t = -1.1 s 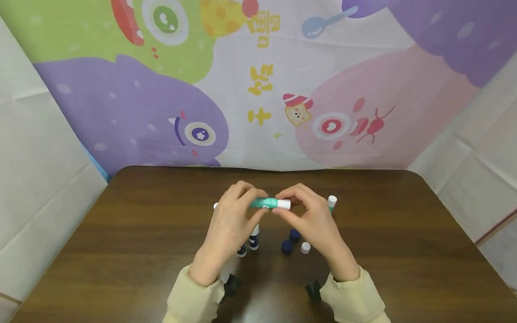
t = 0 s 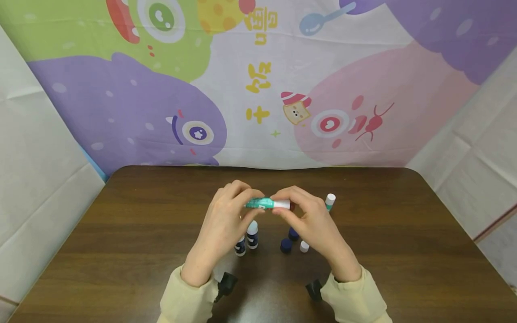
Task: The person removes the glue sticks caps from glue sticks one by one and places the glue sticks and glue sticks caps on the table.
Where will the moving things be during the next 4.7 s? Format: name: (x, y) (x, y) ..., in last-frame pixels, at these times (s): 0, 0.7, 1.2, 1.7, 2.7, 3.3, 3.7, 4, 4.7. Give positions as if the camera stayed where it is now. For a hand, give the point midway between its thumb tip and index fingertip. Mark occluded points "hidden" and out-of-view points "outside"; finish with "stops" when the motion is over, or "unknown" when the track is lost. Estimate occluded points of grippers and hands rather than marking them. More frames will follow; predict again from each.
green glue stick: (260, 204) (258, 204) (258, 205) (252, 198) (232, 193) (234, 202) (234, 208) (233, 209) (232, 212)
white glue stick cap: (283, 205) (284, 205) (284, 204) (288, 202) (292, 202) (297, 217) (305, 224) (307, 229) (306, 231)
left hand: (262, 204) (258, 204) (258, 205) (253, 199) (232, 192) (233, 195) (232, 203) (230, 206) (230, 210)
right hand: (270, 205) (269, 205) (269, 203) (274, 201) (283, 199) (292, 213) (301, 220) (303, 225) (303, 228)

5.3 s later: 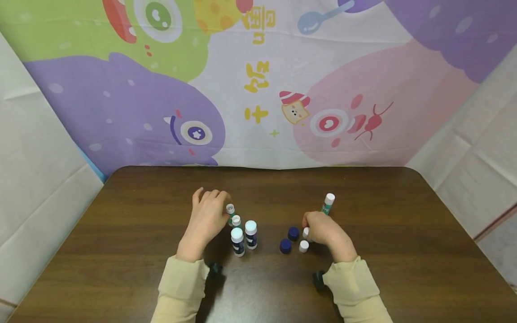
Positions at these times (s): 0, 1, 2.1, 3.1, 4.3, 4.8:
green glue stick: hidden (218, 219) (230, 202) (259, 202) stops
white glue stick cap: hidden (215, 208) (241, 200) (276, 203) stops
left hand: (226, 206) (216, 213) (230, 202) (258, 201) stops
right hand: (304, 229) (289, 204) (270, 197) (266, 202) stops

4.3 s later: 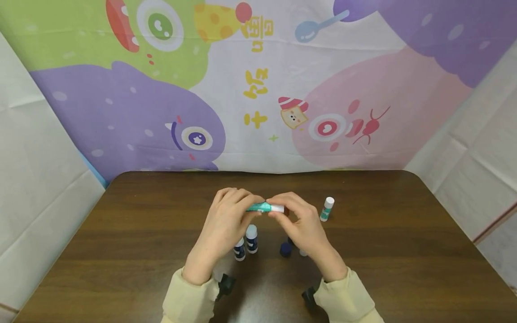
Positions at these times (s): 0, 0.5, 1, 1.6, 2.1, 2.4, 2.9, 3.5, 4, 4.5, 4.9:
green glue stick: (259, 207) (259, 209) (259, 210) (259, 210) (247, 201) (240, 197) (237, 197) (225, 204) (222, 212) (220, 222) (222, 227)
white glue stick cap: (277, 208) (278, 209) (278, 209) (279, 209) (293, 202) (293, 201) (296, 200) (295, 207) (295, 211) (292, 216) (295, 221)
left hand: (260, 207) (260, 207) (260, 208) (260, 208) (244, 199) (239, 196) (237, 196) (226, 202) (224, 211) (221, 218) (221, 223)
right hand: (266, 207) (266, 207) (266, 207) (269, 206) (280, 200) (280, 200) (283, 198) (285, 205) (287, 207) (286, 212) (288, 217)

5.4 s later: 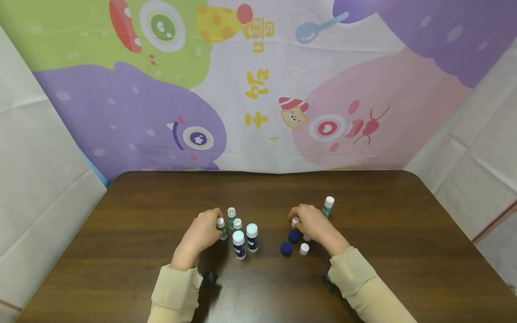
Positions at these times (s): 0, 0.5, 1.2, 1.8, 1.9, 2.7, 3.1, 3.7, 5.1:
green glue stick: (326, 211) (326, 211) (325, 212) (324, 214) (324, 214) (297, 200) (279, 203) (270, 200) (257, 200)
white glue stick cap: (330, 202) (330, 202) (328, 202) (327, 203) (327, 203) (311, 195) (297, 198) (287, 201) (295, 207)
left hand: (220, 224) (221, 223) (229, 203) (252, 203) (253, 204) (262, 203) (272, 202) (272, 198) (257, 199)
right hand: (287, 219) (288, 218) (304, 198) (317, 200) (318, 201) (299, 194) (285, 197) (275, 200) (278, 204)

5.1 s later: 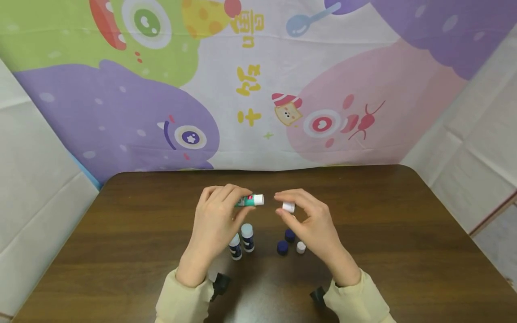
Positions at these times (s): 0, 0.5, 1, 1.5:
green glue stick: (250, 200) (217, 190) (209, 198) (209, 210)
white glue stick cap: (288, 207) (295, 202) (303, 200) (313, 214)
left hand: (250, 199) (223, 187) (211, 195) (209, 204)
right hand: (272, 204) (282, 199) (292, 199) (307, 208)

